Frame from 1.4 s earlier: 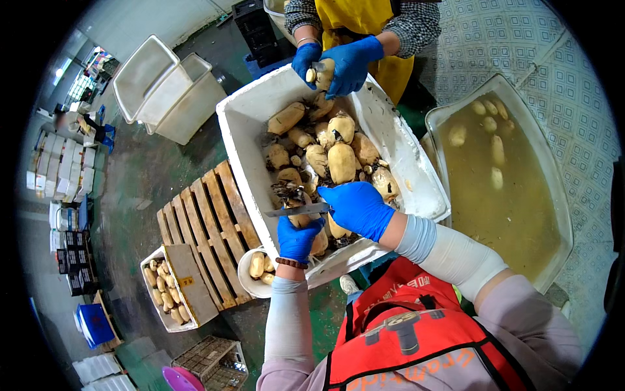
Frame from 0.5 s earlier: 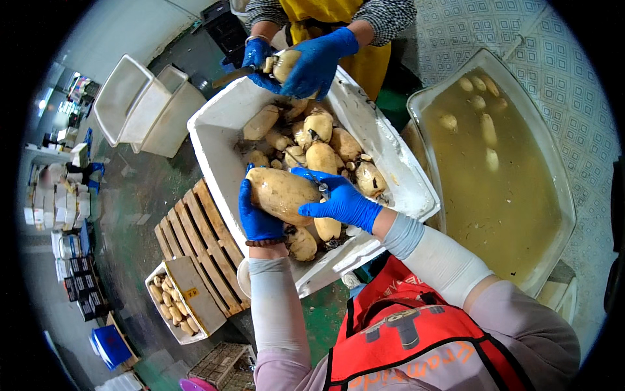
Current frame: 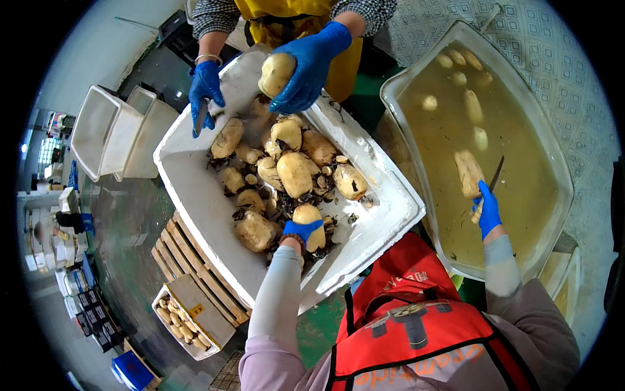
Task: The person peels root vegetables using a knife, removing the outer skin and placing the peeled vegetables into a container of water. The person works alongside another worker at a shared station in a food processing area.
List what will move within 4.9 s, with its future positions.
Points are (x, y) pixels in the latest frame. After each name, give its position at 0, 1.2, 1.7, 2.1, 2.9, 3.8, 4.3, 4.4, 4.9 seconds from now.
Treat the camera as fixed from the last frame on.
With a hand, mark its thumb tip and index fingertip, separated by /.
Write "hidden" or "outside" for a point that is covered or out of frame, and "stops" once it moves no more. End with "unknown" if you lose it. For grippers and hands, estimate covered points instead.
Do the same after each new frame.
knife: (491, 184) (312, 212) (303, 200) (306, 174) (318, 214) (298, 192) (293, 222) (282, 237) (296, 194)
long lotus root piece: (309, 226) (294, 250) (256, 214) (302, 231) (294, 241) (294, 230) (264, 235) (272, 236) (287, 235)
oval lotus root piece: (295, 174) (291, 176) (307, 197) (307, 197) (307, 197) (307, 197) (307, 197) (307, 197) (313, 194)
plump lotus root piece: (286, 135) (296, 135) (310, 154) stops
left hand: (318, 221)/(303, 221) (299, 253)/(290, 233) (278, 234)/(240, 202) (310, 253)/(292, 223) (316, 264)/(286, 234) (305, 250)/(266, 214) (288, 244)/(257, 225) (297, 247)/(264, 226) (303, 243)/(267, 219)
right hand: (481, 182)/(475, 184) (325, 219)/(325, 215) (299, 212)/(295, 227) (297, 196)/(291, 186) (338, 213)/(336, 210) (295, 222)/(289, 201) (312, 220)/(297, 202) (308, 221)/(288, 203) (303, 231)/(295, 196)

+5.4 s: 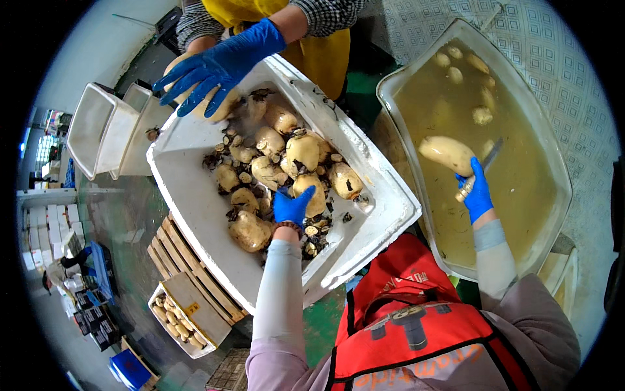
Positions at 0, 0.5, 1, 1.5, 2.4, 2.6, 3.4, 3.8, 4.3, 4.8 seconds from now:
knife: (482, 166) (455, 204) (343, 207) (283, 226) (289, 207) (303, 182) (289, 231) (283, 220) (275, 219) (288, 202)
long lotus root piece: (447, 154) (457, 193) (457, 193) (457, 193) (457, 193) (457, 193) hidden hidden hidden hidden
oval lotus root piece: (310, 194) (299, 192) (291, 226) (273, 232) (253, 225) (278, 223) (287, 247) (275, 250) (272, 242) (264, 238)
plump lotus root piece: (303, 153) (292, 148) (263, 168) (277, 192) hidden hidden (293, 258) stops
left hand: (315, 187)/(294, 178) (309, 184)/(292, 182) (276, 238)/(286, 214) (288, 247)/(265, 226) (271, 243)/(231, 213) (293, 264)/(247, 216) (298, 258)/(275, 232) (288, 259)/(259, 239) (284, 252)/(246, 235) (282, 250)/(242, 233)
right hand: (473, 159)/(464, 158) (443, 205)/(439, 208) (330, 212)/(318, 195) (306, 230)/(305, 225) (283, 222)/(286, 229) (291, 195)/(289, 201) (313, 226)/(317, 223) (301, 218)/(301, 215) (265, 234)/(276, 217) (300, 208)/(294, 188)

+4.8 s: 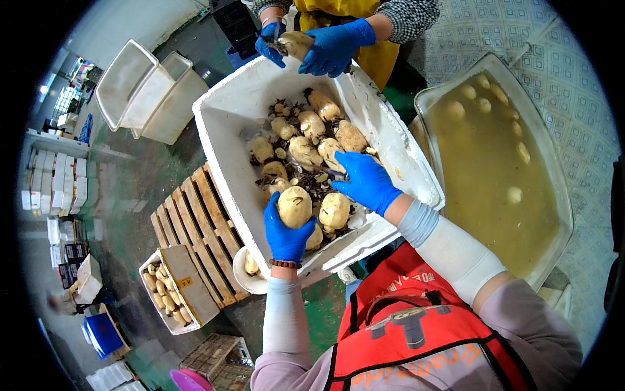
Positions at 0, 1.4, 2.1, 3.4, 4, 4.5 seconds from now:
knife: (330, 173) (483, 224) (357, 190) (319, 188) (346, 181) (339, 162)
oval lotus root piece: (294, 207) (468, 209) hidden hidden hidden hidden
plump lotus root piece: (334, 211) (335, 208) (331, 204) (304, 219) (302, 192) (325, 211)
left hand: (313, 217)/(278, 193) (345, 223)/(317, 206) (325, 208)/(327, 189) (285, 221)/(303, 199) (312, 209)/(299, 182) (331, 216)/(325, 198)
right hand: (340, 181)/(338, 161) (474, 214)/(466, 215) (383, 195)/(369, 178) (304, 208)/(291, 180) (337, 184)/(329, 193) (335, 182)/(327, 163)

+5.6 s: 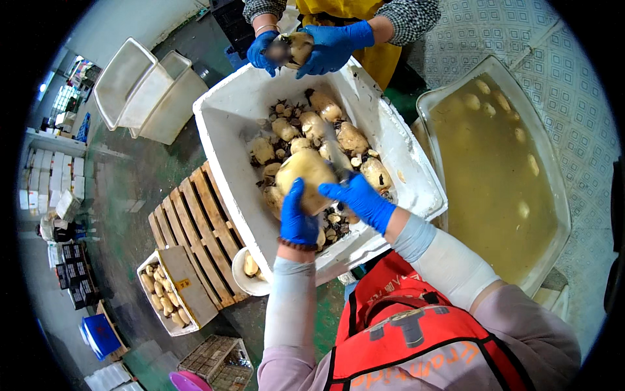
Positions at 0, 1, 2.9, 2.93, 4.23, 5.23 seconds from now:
knife: (341, 166) (452, 213) (401, 149) (401, 150) (320, 198) (370, 166)
large brownish lotus root piece: (276, 200) (305, 187) (347, 192) (346, 191) (313, 192) (276, 200)
pale lotus root piece: hidden (316, 228) (327, 226) (327, 225) (321, 232) (337, 179)
left hand: (294, 179)/(304, 166) (315, 180)/(292, 186) (348, 200)/(325, 180) (349, 200)/(327, 180) (337, 212)/(302, 182) (250, 214)/(259, 190)
right hand: (322, 187)/(319, 168) (449, 226)/(448, 220) (397, 164)/(390, 159) (397, 164)/(390, 159) (349, 183)/(345, 174) (359, 158)/(341, 162)

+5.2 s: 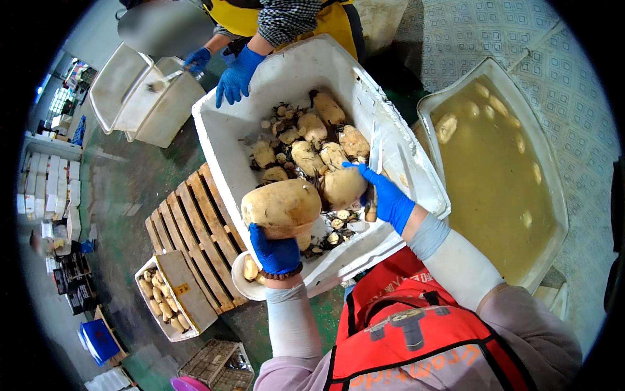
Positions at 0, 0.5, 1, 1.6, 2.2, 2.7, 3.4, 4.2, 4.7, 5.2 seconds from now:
knife: (374, 171) (351, 141) (338, 187) (343, 201) (334, 211) (329, 206) (319, 198) (366, 158) (396, 133) (491, 216)
large brownish lotus root piece: (281, 207) (341, 238) (326, 223) (328, 217) (333, 220) (319, 208) (306, 195) (290, 215) (352, 153) (483, 188)
pale lotus root piece: (344, 186) (351, 186) (316, 163) (317, 158) (332, 167) (322, 161) (322, 161) (322, 161) (313, 166) (309, 168)
left hand: (255, 222)/(263, 197) (340, 248)/(334, 219) (324, 230)/(314, 206) (337, 229)/(314, 206) (338, 236)/(320, 214) (327, 230)/(303, 201) (323, 214)/(286, 185) (312, 235)/(269, 205) (325, 167)/(328, 145) (318, 185)/(301, 157)
right hand: (363, 164)/(344, 168) (344, 156)/(347, 158) (335, 209)/(336, 201) (343, 215)/(338, 192) (353, 211)/(353, 210) (366, 210)/(368, 211) (345, 202)/(341, 189) (360, 191)/(364, 194) (376, 167)/(368, 138) (484, 206)/(474, 211)

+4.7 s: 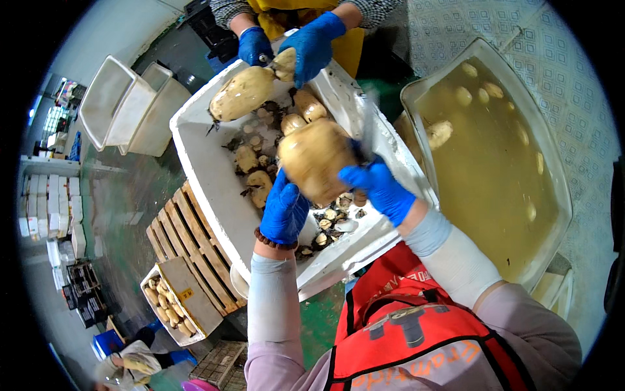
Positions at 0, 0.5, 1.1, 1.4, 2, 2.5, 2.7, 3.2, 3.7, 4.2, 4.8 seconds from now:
knife: (368, 132) (489, 205) (460, 211) (468, 198) (300, 236) (348, 178) (317, 208) (338, 168) (347, 162) (328, 182) (305, 190)
large brownish lotus root piece: (317, 161) (476, 181) (450, 183) (450, 183) (450, 183) (450, 183) (450, 183) (450, 183) (450, 183) hidden hidden
pale lotus root piece: (291, 170) (292, 170) (295, 175) (293, 178) (302, 230) (270, 242) (276, 237) (293, 218) (298, 218) (281, 250) (278, 263)
left hand: (291, 178)/(298, 151) (303, 186)/(284, 159) (298, 190)/(286, 161) (303, 180)/(292, 169) (322, 252)/(301, 218) (298, 255)/(261, 224) (300, 254)/(267, 215) (272, 230)/(272, 213) (265, 229)/(268, 215) (278, 273)/(254, 239) (272, 279)/(257, 251)
right hand: (346, 173)/(339, 140) (481, 196)/(471, 201) (451, 223)/(451, 218) (457, 208)/(455, 205) (330, 228)/(326, 218) (340, 181)/(341, 181) (306, 216)/(300, 220) (316, 204)/(309, 191) (324, 191)/(313, 183) (308, 213)/(290, 206) (289, 227)/(277, 220)

